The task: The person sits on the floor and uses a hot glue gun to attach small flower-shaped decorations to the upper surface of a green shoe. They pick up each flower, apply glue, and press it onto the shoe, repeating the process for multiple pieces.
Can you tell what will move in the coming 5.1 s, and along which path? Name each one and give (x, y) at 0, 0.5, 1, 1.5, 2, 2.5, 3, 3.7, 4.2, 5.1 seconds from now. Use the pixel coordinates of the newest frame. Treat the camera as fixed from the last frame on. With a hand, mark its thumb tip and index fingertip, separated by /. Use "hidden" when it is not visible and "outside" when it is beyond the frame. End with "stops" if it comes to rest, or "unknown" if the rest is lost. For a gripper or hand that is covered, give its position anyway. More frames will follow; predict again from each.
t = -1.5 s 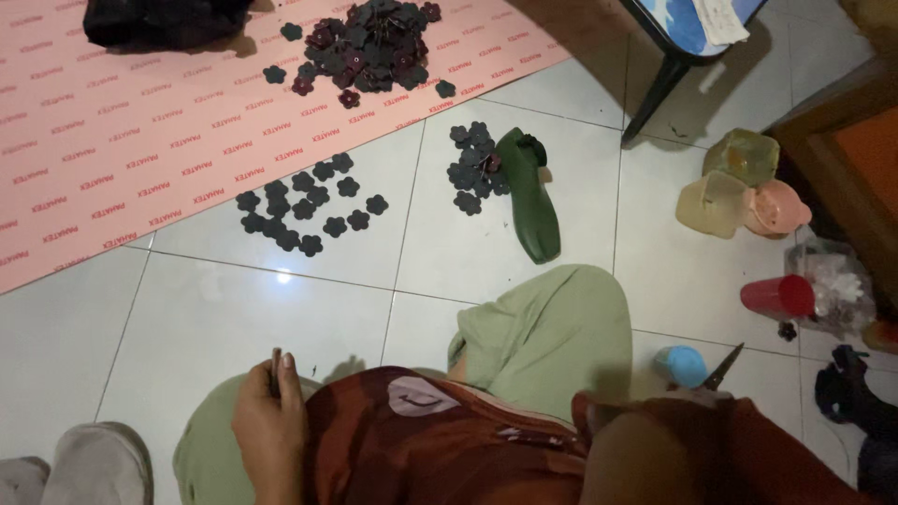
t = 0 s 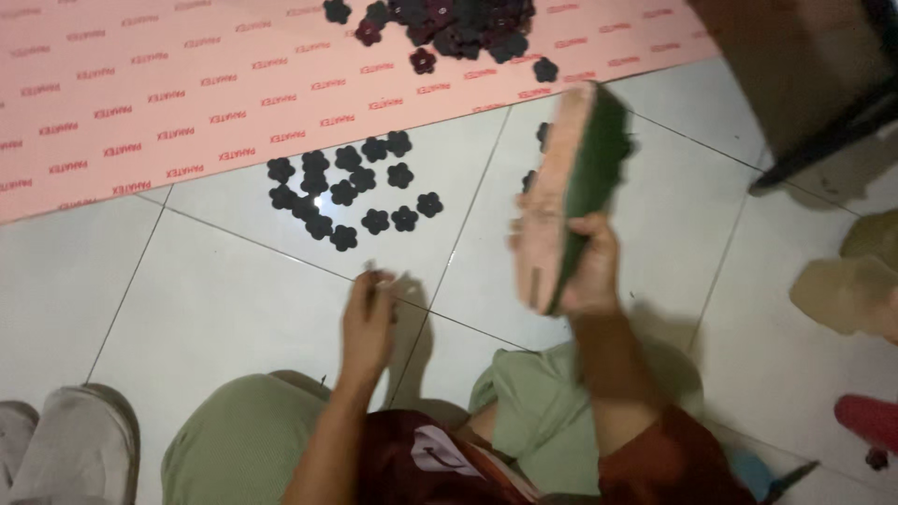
green shoe last: (572, 194) (527, 177) (538, 158) (530, 165) (530, 167) (529, 168) (529, 168) (529, 170) (541, 148) (534, 152)
metal punch rod: (384, 282) (450, 215) (420, 172) (410, 168) (400, 170) (399, 168) (402, 168) (431, 165) (456, 163) (447, 164)
left hand: (386, 283)/(392, 276) (444, 227)/(444, 203) (425, 174)/(425, 159) (414, 162)/(407, 151) (408, 164)/(393, 154) (406, 161)/(391, 150) (410, 162)/(396, 151) (435, 166)/(429, 150) (457, 165)/(451, 153) (449, 167)/(444, 156)
right hand: (580, 221)/(542, 188) (533, 180)/(501, 172) (539, 161)/(512, 155) (534, 167)/(504, 163) (535, 168)/(504, 169) (535, 169)/(506, 165) (538, 169)/(504, 165) (535, 172)/(503, 171) (515, 224)/(544, 176) (506, 197)/(533, 156)

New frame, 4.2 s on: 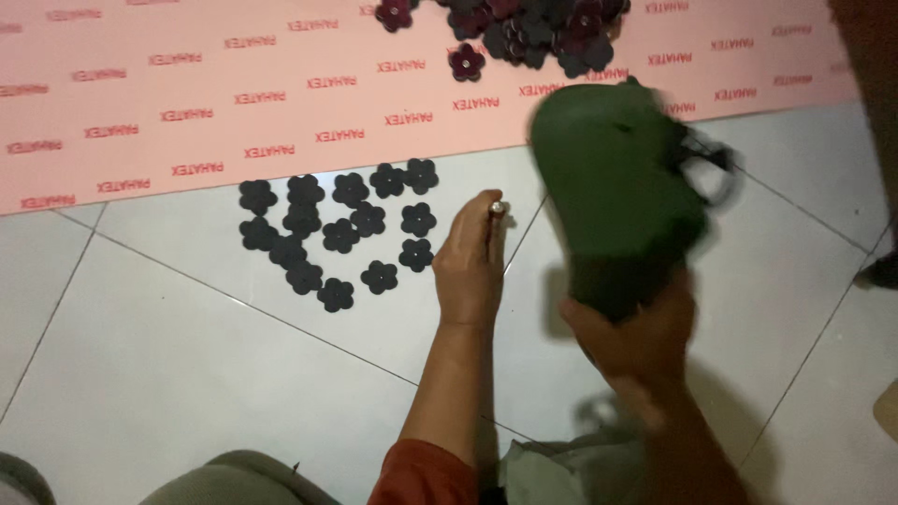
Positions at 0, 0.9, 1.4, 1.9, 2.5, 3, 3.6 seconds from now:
green shoe last: (617, 201) (609, 211) (645, 206) (645, 204) (636, 206) (634, 207) (637, 198)
metal punch rod: (498, 209) (485, 207) (475, 194) (382, 220) (369, 215) (375, 214) (496, 202)
black flower cutout: hidden hidden (496, 212) (556, 247) stops
left hand: (499, 211)/(493, 195) (487, 212)/(483, 196) (487, 207)/(482, 188) (390, 216)/(389, 203) (376, 209)/(371, 196) (383, 208)/(379, 197) (496, 208)/(489, 195)
right hand: (572, 310)/(621, 246) (570, 280)/(614, 222) (618, 250)/(612, 229) (617, 243)/(619, 225) (610, 244)/(615, 225) (605, 246)/(611, 223) (580, 286)/(624, 231)

